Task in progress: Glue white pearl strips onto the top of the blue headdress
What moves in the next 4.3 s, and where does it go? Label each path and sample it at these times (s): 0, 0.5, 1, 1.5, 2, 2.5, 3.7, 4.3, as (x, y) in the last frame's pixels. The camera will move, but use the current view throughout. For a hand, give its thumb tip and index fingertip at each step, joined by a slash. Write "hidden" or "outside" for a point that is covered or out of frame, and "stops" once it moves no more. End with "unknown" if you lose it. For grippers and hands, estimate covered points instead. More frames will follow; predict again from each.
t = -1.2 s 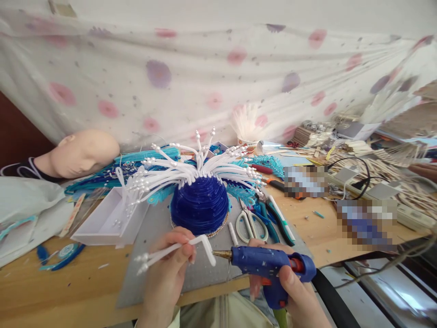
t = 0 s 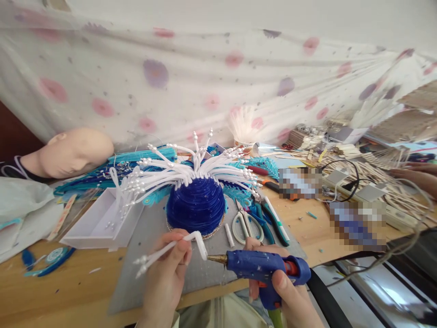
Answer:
white pearl-tipped strip: (171, 246) (177, 249) stops
blue hot glue gun: (268, 268) (261, 258) (262, 253) (267, 266) (267, 262) (267, 258) hidden (249, 287)
left hand: (185, 239)/(180, 240) (191, 242)/(186, 240) (191, 244)/(187, 244) (189, 245)/(184, 244) (191, 242)/(187, 242) (191, 245)/(188, 245) (190, 247)/(181, 241) (192, 244)/(186, 242)
right hand: (273, 272)/(248, 258) (267, 258)/(246, 249) (267, 254)/(243, 253) (269, 280)/(248, 260) unknown

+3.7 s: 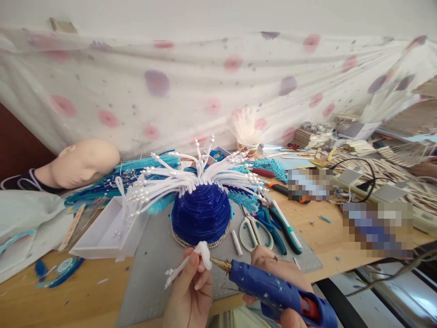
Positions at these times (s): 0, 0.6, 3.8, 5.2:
white pearl-tipped strip: (186, 261) (185, 263) (122, 216) (165, 179)
blue hot glue gun: hidden (260, 308) (317, 220) (317, 220)
left hand: (197, 257)/(188, 250) (199, 254)/(192, 252) (155, 203)/(142, 203) (176, 182)/(178, 182)

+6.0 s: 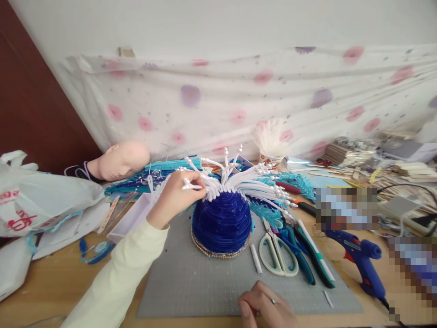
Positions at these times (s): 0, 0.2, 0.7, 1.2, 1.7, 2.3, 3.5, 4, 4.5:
white pearl-tipped strip: (197, 187) (199, 187) (196, 188) (195, 186) (198, 186) (196, 185) (183, 181) (193, 184) hidden
white pen with green band: (315, 250) (315, 250) (315, 250) (315, 250) (342, 261) (255, 187) (184, 178) (193, 163) (199, 181)
left hand: (201, 190)/(203, 194) (201, 190)/(202, 195) (201, 191)/(201, 195) (201, 190)/(201, 195) (201, 190)/(202, 194) (203, 190)/(202, 193) (202, 183)/(196, 184) (204, 189)/(201, 188) unknown

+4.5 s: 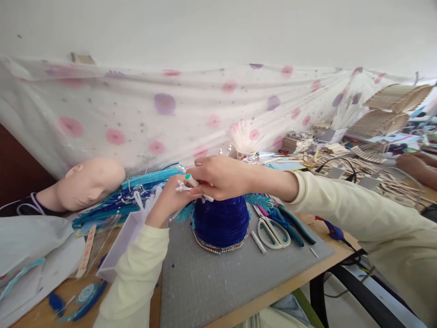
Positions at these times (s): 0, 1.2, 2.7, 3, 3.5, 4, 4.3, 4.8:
white pen with green band: (195, 184) (219, 181) (230, 207) (230, 208) (217, 203) (221, 204) (223, 203) (229, 193)
right hand: (195, 188)/(199, 189) (210, 189)/(212, 191) (226, 211)/(224, 209) (228, 212)/(226, 212) (222, 221)/(224, 218) (225, 221)/(224, 216) (229, 219)/(225, 214) (239, 186)/(235, 197)

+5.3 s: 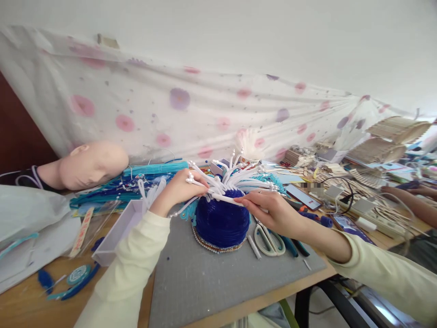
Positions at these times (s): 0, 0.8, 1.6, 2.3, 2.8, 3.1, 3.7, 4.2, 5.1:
white pearl-tipped strip: (198, 183) (198, 183) (198, 182) (199, 182) (199, 182) (197, 181) (216, 182) (216, 182) (202, 184)
white pen with green band: (232, 200) (236, 197) (261, 181) (332, 177) (399, 174) (341, 190) (294, 209) (253, 198) (231, 202)
left hand: (206, 191)/(208, 193) (205, 191)/(209, 192) (204, 190)/(208, 193) (210, 187)/(209, 189) (201, 183)/(196, 179) (195, 181)/(189, 176) (233, 193)/(221, 170) (181, 204)/(174, 202) (197, 184)/(200, 183)
right hand: (241, 200)/(237, 206) (241, 185)/(240, 198) (282, 173)/(280, 186) unknown

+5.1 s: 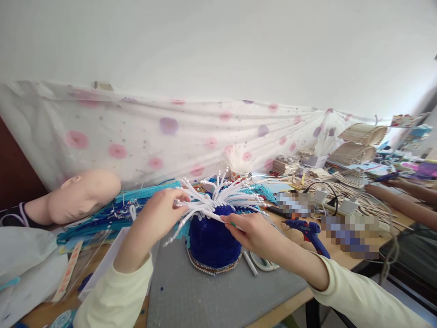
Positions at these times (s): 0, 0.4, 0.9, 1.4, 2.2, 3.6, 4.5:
white pearl-tipped strip: (188, 205) (189, 211) (195, 206) (195, 206) (197, 204) (196, 199) (197, 199)
white pen with green band: (221, 219) (220, 218) (220, 218) (220, 218) (220, 218) (216, 234) (217, 227)
left hand: (187, 204)/(190, 203) (179, 220)/(182, 215) (180, 234)/(192, 215) (176, 214)/(189, 215) (192, 203)/(194, 211) (197, 199)/(194, 201) (195, 199)/(196, 201)
right hand: (227, 224)/(221, 223) (227, 226)/(221, 223) (227, 225)/(221, 222) (227, 225)/(221, 225) (228, 224)/(220, 226) (212, 260)/(224, 258) (209, 249)/(222, 254)

